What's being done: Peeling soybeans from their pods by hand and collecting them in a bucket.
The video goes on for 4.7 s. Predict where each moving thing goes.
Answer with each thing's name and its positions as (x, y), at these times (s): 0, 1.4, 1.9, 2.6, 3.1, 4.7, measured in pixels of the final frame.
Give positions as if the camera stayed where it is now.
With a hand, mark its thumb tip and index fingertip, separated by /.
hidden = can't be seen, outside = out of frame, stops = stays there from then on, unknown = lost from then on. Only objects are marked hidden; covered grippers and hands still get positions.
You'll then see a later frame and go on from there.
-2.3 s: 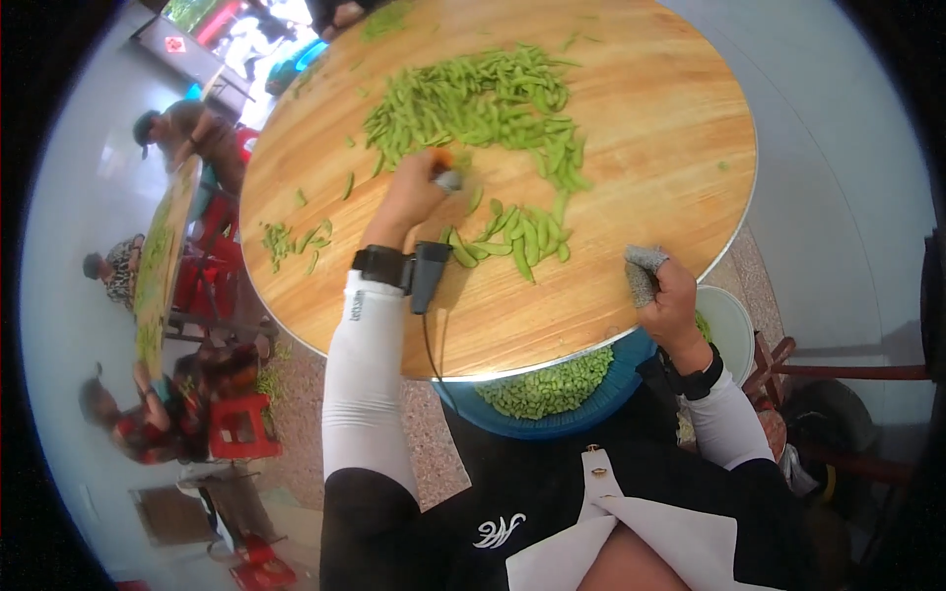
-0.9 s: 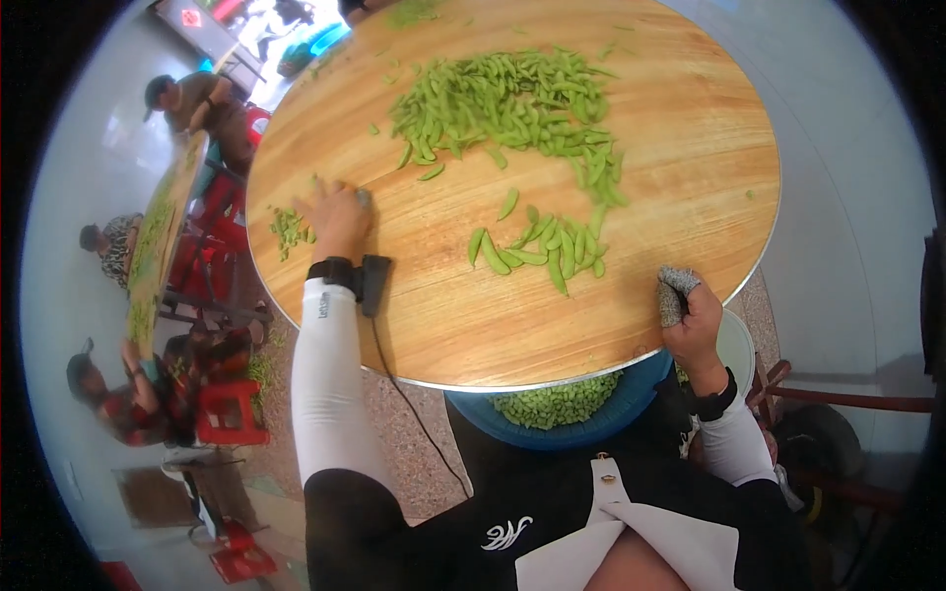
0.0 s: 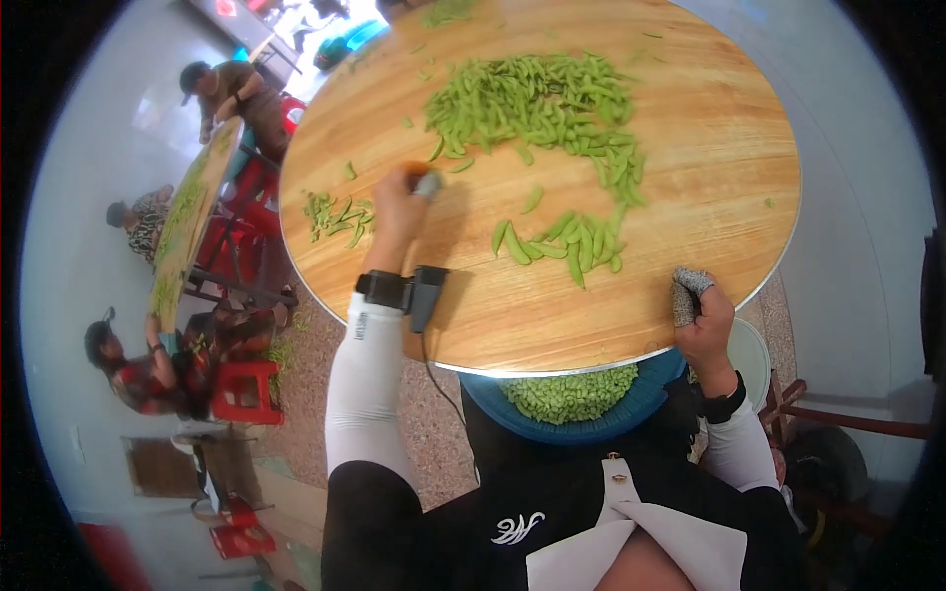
short green soybean pod: hidden hidden hidden (626, 340) (615, 337) (610, 356)
left hand: (433, 181)/(425, 170) (580, 189)/(579, 173) (372, 202)/(370, 194) (607, 362)/(609, 340) (587, 372)/(605, 332) (594, 354)/(603, 357)
right hand: (681, 292)/(681, 275) (684, 292)/(686, 274) (683, 284)/(683, 270) (647, 348)/(630, 358) (631, 350)/(623, 352) (627, 359)/(620, 357)

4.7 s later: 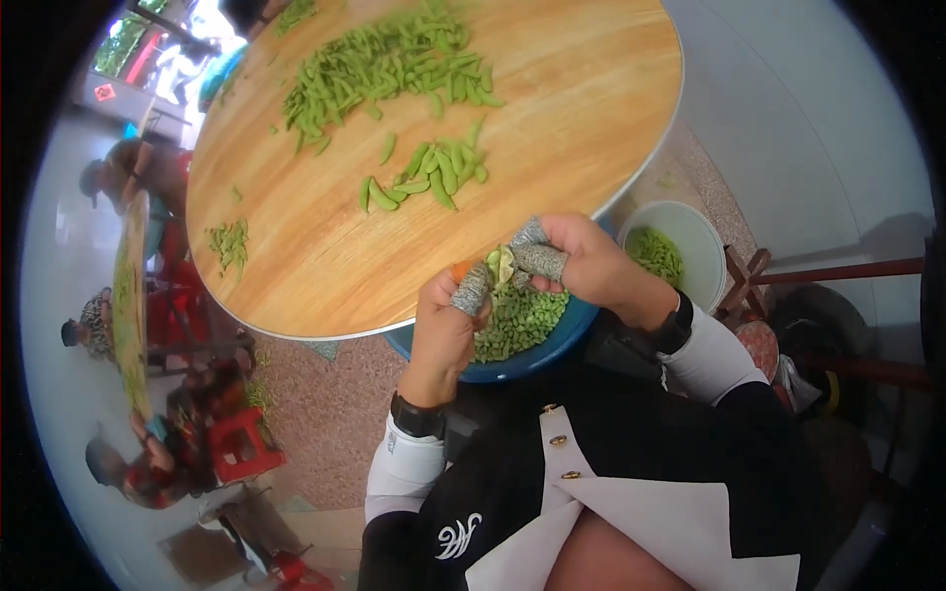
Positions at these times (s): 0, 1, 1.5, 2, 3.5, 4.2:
green soybean pod: (299, 142) (299, 142) (299, 142) (299, 142) (299, 142) (271, 137)
left hand: (482, 269)/(494, 270) (519, 324)/(516, 306) (375, 200)/(371, 186) (243, 188)/(235, 197) (251, 172)/(243, 178) (268, 142)/(277, 139)
right hand: (520, 263)/(513, 264) (566, 278)/(562, 268) (682, 239)/(678, 225) (572, 175)/(567, 164) (565, 177)/(559, 158) (565, 173)/(559, 152)

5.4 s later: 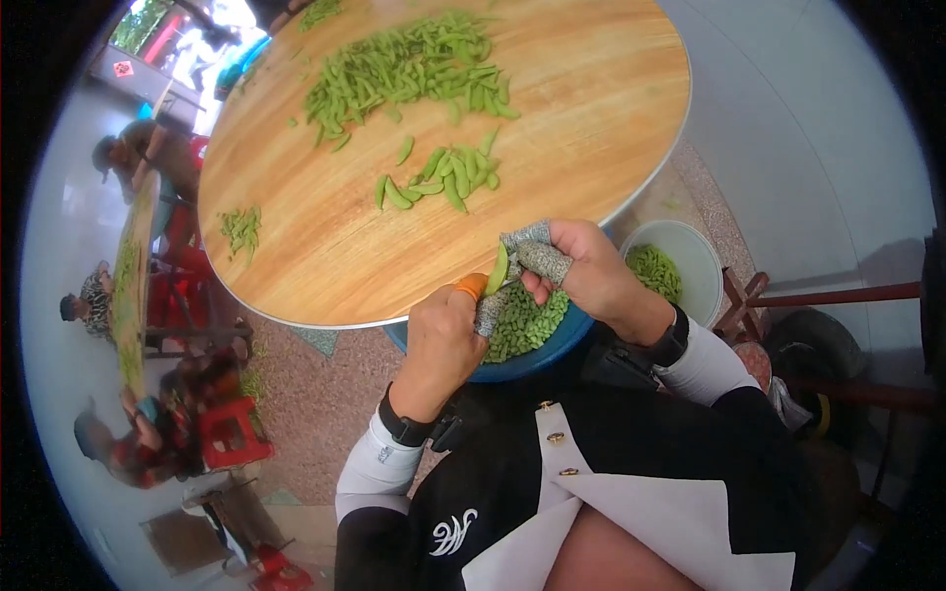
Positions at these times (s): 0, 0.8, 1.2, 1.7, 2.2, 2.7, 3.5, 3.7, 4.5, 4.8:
long curved soybean pod: (396, 195) (396, 195) (388, 185) (402, 208) (464, 239) (478, 251) (489, 257) (485, 257) (482, 277) (484, 268)
left hand: (483, 305)/(482, 281) (425, 244)/(422, 228) (389, 203)/(378, 199) (407, 230)/(398, 229) (453, 265)/(459, 272) (470, 287)/(461, 262) (481, 279)/(479, 283) (487, 283)/(477, 271) (450, 268)/(482, 299) (483, 278)/(491, 288)
right hand: (517, 251)/(512, 264) (676, 250)/(673, 248) (660, 249)/(658, 241) (473, 219)/(458, 217) (496, 236)/(480, 241) (497, 233)/(490, 236) (509, 244)/(498, 248) (504, 250)/(493, 259) (501, 284)/(492, 275) (498, 278)/(491, 278)

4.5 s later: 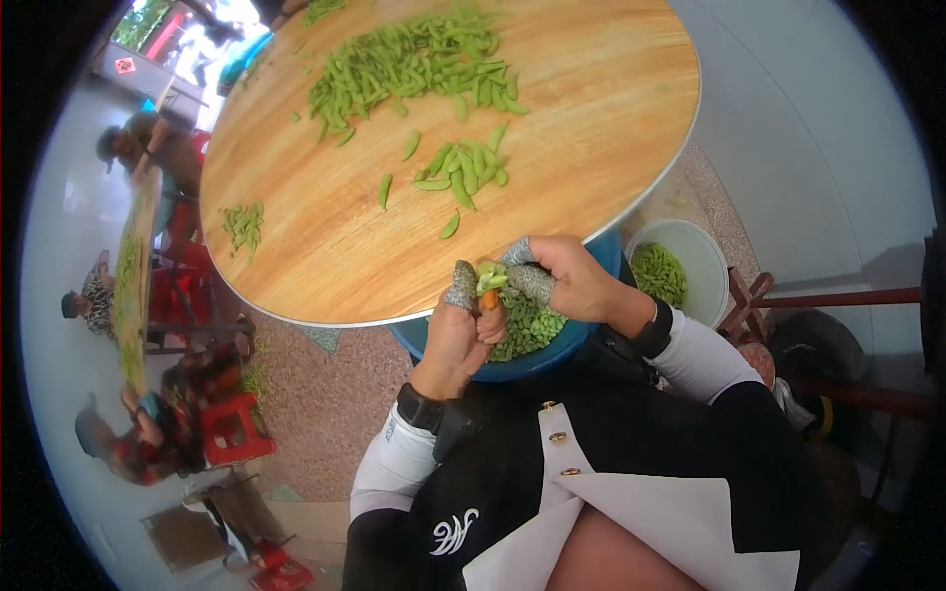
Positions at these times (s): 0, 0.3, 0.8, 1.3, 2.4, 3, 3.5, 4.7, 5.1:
long curved soybean pod: (491, 276) (492, 268) (488, 280) (491, 280) (505, 305) hidden hidden hidden hidden
small green soybean pod: (451, 225) (451, 225) (451, 225) (451, 225) (451, 225) (451, 225) hidden (522, 232) (528, 253)
left hand: (458, 267)/(490, 299) (492, 278)/(500, 288) (483, 285)/(499, 278) (485, 291)/(496, 285) (502, 307)/(509, 303) (501, 347)/(511, 313) (459, 241)/(449, 230) (509, 246)/(514, 237) (511, 263)/(518, 252)
right hand: (511, 284)/(501, 275) (507, 277)/(500, 277) (531, 296)/(504, 270) (526, 293)/(510, 284) (531, 313)/(522, 297) (670, 264)/(675, 256) (527, 251)/(522, 260) (554, 237)/(538, 238) (545, 257)/(539, 264)

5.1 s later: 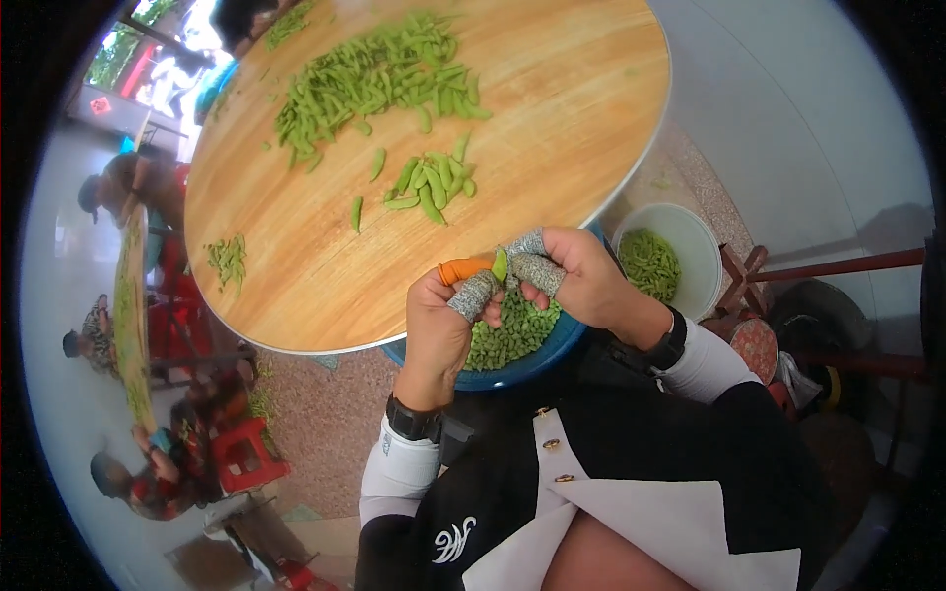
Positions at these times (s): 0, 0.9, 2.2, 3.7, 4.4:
small green soybean pod: (500, 266) (489, 287) hidden hidden hidden
slender green soybean pod: (356, 213) (356, 213) (356, 213) (453, 274) (478, 282)
left hand: (485, 276)/(492, 264) (473, 288)/(478, 288) (321, 197)/(314, 184) (447, 306)/(435, 296) (477, 317)/(475, 291)
right hand: (520, 266)/(514, 274) (508, 291)/(500, 281) (652, 272)/(645, 260) (485, 272)/(469, 281) (498, 270)/(490, 279)

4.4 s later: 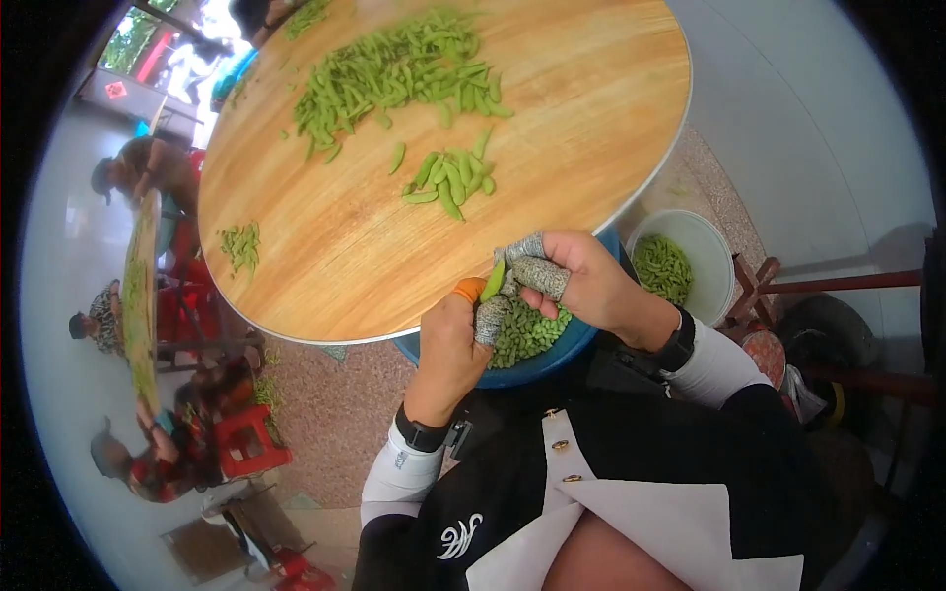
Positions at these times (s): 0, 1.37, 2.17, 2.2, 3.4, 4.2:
green soybean pod: (420, 198) (420, 198) (420, 198) (420, 198) hidden (466, 282)
left hand: (491, 315)/(490, 288) (485, 285)/(498, 294) (491, 301)/(497, 300) (490, 302)/(497, 301) (432, 209)/(426, 196) (465, 302)/(464, 281)
right hand: (516, 268)/(507, 277) (519, 278)/(509, 277) (527, 305)/(517, 294) (529, 307)/(518, 295) (656, 251)/(652, 239) (500, 283)/(483, 287)

